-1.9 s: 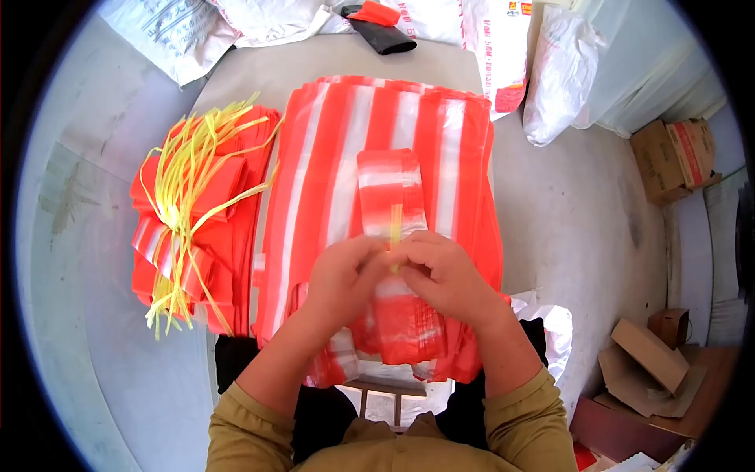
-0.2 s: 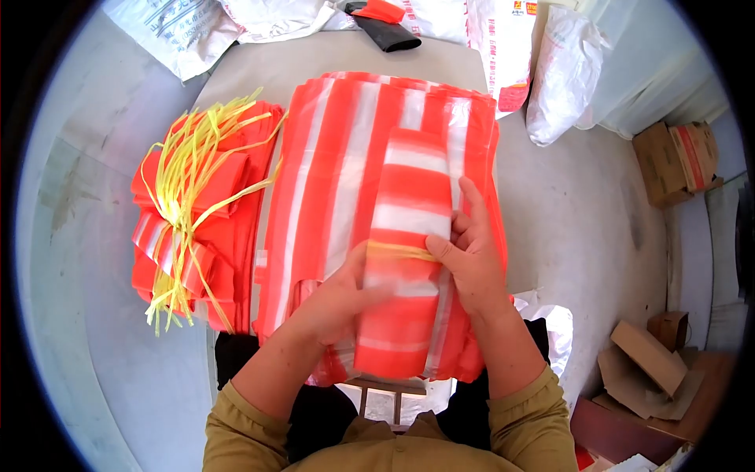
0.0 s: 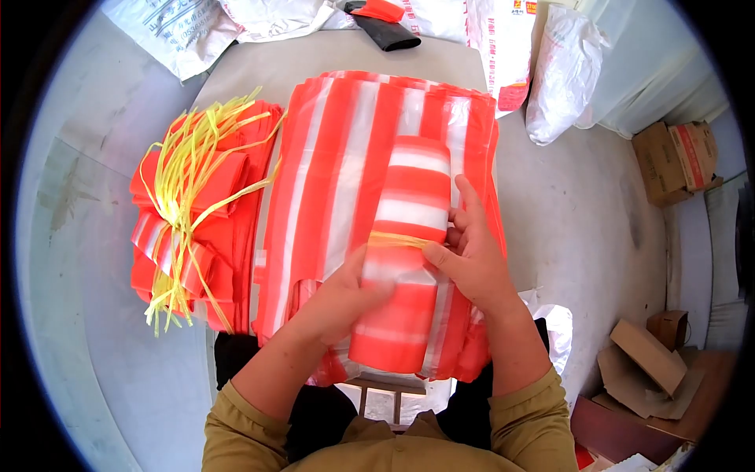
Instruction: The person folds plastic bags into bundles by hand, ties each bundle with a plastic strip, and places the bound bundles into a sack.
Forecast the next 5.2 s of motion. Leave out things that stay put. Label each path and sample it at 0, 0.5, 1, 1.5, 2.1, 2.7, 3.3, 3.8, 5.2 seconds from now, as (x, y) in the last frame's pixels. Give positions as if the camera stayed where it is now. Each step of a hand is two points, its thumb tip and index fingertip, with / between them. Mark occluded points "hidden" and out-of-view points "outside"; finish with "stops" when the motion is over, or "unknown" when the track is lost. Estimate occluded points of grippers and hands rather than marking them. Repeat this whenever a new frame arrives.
red and white striped bag bundle tied with yellow strip: (405, 250) (422, 244) (474, 253) (504, 242) (488, 249) (485, 251) (593, 272) (592, 379) (540, 362)
left hand: (395, 285)/(392, 246) (396, 288)/(391, 243) (409, 313)/(408, 261) (414, 316)/(415, 280) (418, 320)/(417, 281) (417, 321)/(416, 276) (398, 300)/(405, 267) (406, 291)/(415, 253) (414, 292)/(412, 251)
right hand: (426, 247)/(449, 182) (420, 251)/(453, 183) (451, 224)/(472, 177) (477, 208)/(498, 170) (425, 238)/(428, 192) (485, 217)/(500, 177) (571, 247)/(580, 207) (570, 383)/(585, 363) (517, 374)/(529, 362)

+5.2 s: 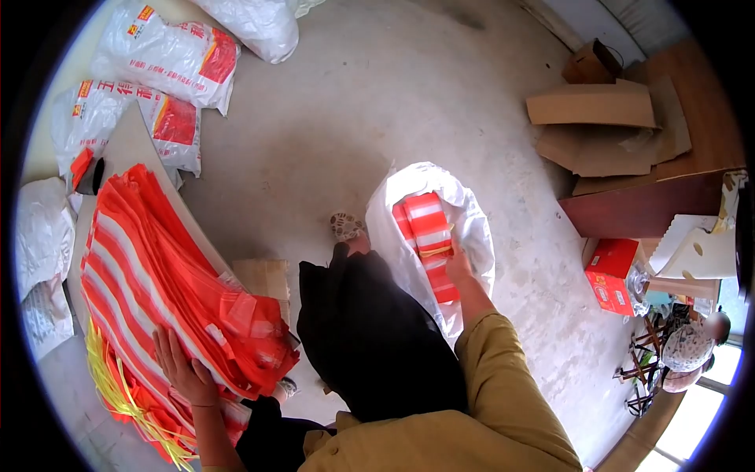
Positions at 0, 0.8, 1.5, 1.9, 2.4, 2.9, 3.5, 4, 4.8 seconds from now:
red and white striped bag bundle tied with yellow strip: (433, 245) (430, 236) (414, 222) (417, 242) (417, 242) hidden hidden hidden hidden
untied batch of red and white striped plastic bags: (142, 289) (142, 289) (142, 289) (142, 289) (142, 289) (142, 289) (142, 289) (155, 309) (151, 314)
left hand: (190, 353)/(168, 329) (191, 353)/(169, 328) (191, 354)/(169, 329) (191, 352)/(169, 329) (194, 355)/(168, 329) (156, 374)/(135, 354) (160, 369)/(136, 346) (160, 378)/(148, 370) (126, 395)/(128, 374)
right hand: (449, 258)/(452, 235) (432, 275)/(431, 249) (415, 241)/(416, 222) (419, 288)/(420, 285) (438, 218)/(437, 207) (180, 373)/(153, 359) (194, 382)/(175, 383) (161, 365)/(154, 360) (147, 357)/(146, 353)

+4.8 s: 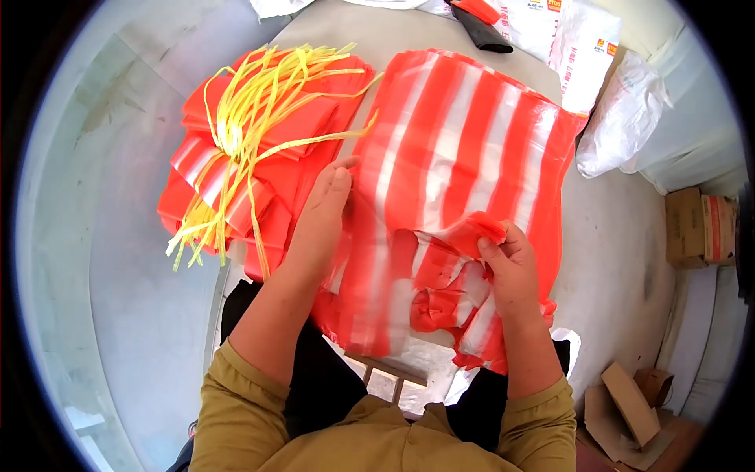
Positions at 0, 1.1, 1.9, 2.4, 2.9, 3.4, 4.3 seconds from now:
untied batch of red and white striped plastic bags: (442, 183) (453, 176) (455, 178) (460, 184) (464, 187) (458, 184) (457, 176)
left hand: (340, 168)/(357, 159) (425, 213)/(422, 185) (424, 264)/(441, 253) (428, 233)/(430, 237) (424, 241)/(430, 243) (420, 263)/(436, 254) (422, 262)/(435, 255)
right hand: (480, 238)/(475, 229) (458, 289)/(448, 284) (460, 274)/(459, 260) (539, 257)/(547, 229) (516, 342)/(499, 314) (514, 303)/(503, 273) (500, 255)/(480, 222)

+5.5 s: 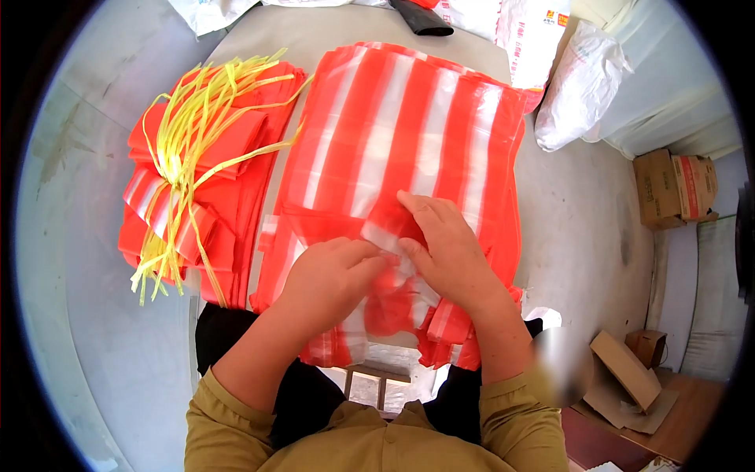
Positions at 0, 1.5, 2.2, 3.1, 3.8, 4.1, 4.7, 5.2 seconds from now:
untied batch of red and white striped plastic bags: (399, 165) (400, 165) (399, 165) (394, 165) (402, 164) (390, 191) stops
left hand: (371, 276)/(387, 261) (372, 272)/(383, 257) (382, 244)/(378, 236) (355, 251)/(378, 227) (322, 251)/(335, 235) (331, 252)/(319, 254) (325, 227)/(320, 231) (310, 258)/(311, 237)
right hand: (406, 241)/(403, 193) (395, 250)/(390, 229) (410, 245)/(397, 221) (415, 261)/(396, 237) (442, 265)/(427, 245) (448, 255)/(446, 247) (485, 233)/(485, 211) (486, 229)/(478, 225)

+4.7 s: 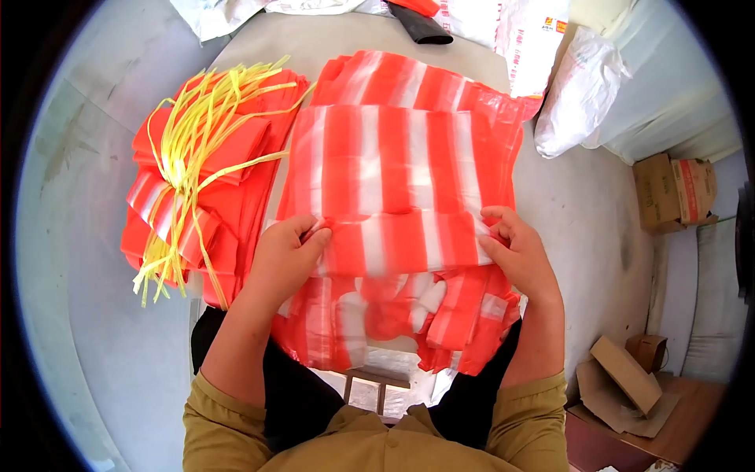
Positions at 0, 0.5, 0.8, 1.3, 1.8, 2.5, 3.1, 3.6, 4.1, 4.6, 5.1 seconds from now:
untied batch of red and white striped plastic bags: (389, 195) (390, 198) (390, 197) (392, 194) (398, 200) (403, 226) (401, 227) (401, 229) (401, 228) (409, 224) (409, 226)
left hand: (326, 232)/(321, 237) (312, 262)/(312, 242) (317, 275)/(318, 243) (296, 270)/(311, 232) (286, 253)/(299, 226) (317, 223)/(297, 185) (323, 228)/(308, 204) (322, 233)/(311, 208) (304, 216)/(304, 213) (306, 218)/(306, 200) (309, 224)/(300, 211)
right hand: (483, 239)/(483, 217) (484, 235)/(476, 231) (481, 240)/(475, 231) (486, 260)/(476, 228) (501, 260)/(489, 242) (498, 221)/(497, 217) (497, 217)/(498, 207) (498, 213)/(493, 207) (500, 213)/(495, 208) (502, 214)/(500, 208) (451, 252)/(449, 223)

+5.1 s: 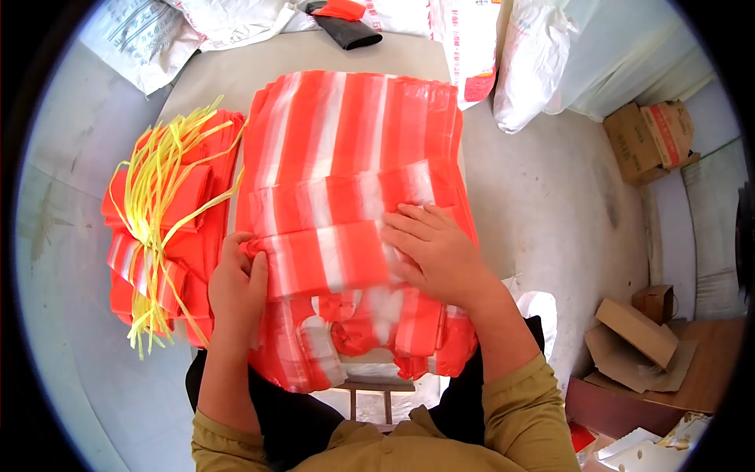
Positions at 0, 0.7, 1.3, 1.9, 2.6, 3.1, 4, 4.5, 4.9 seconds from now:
untied batch of red and white striped plastic bags: (352, 242) (346, 242) (350, 258) (354, 244) (347, 234) (344, 231) (365, 235) (360, 233) (359, 228)
left hand: (259, 259)/(250, 247) (283, 289)/(286, 251) (261, 273)/(261, 264) (252, 234)/(258, 230) (337, 277)/(335, 234) (310, 273)/(293, 219) (345, 315)/(334, 275) (367, 304)/(343, 229) (368, 307)/(370, 248)
right hand: (397, 259)/(389, 231) (408, 273)/(393, 226) (442, 259)/(437, 234) (445, 201)/(448, 175) (352, 285)/(340, 234) (407, 246)/(390, 205) (410, 216)/(411, 178) (381, 235)/(388, 193) (388, 199)/(375, 187)

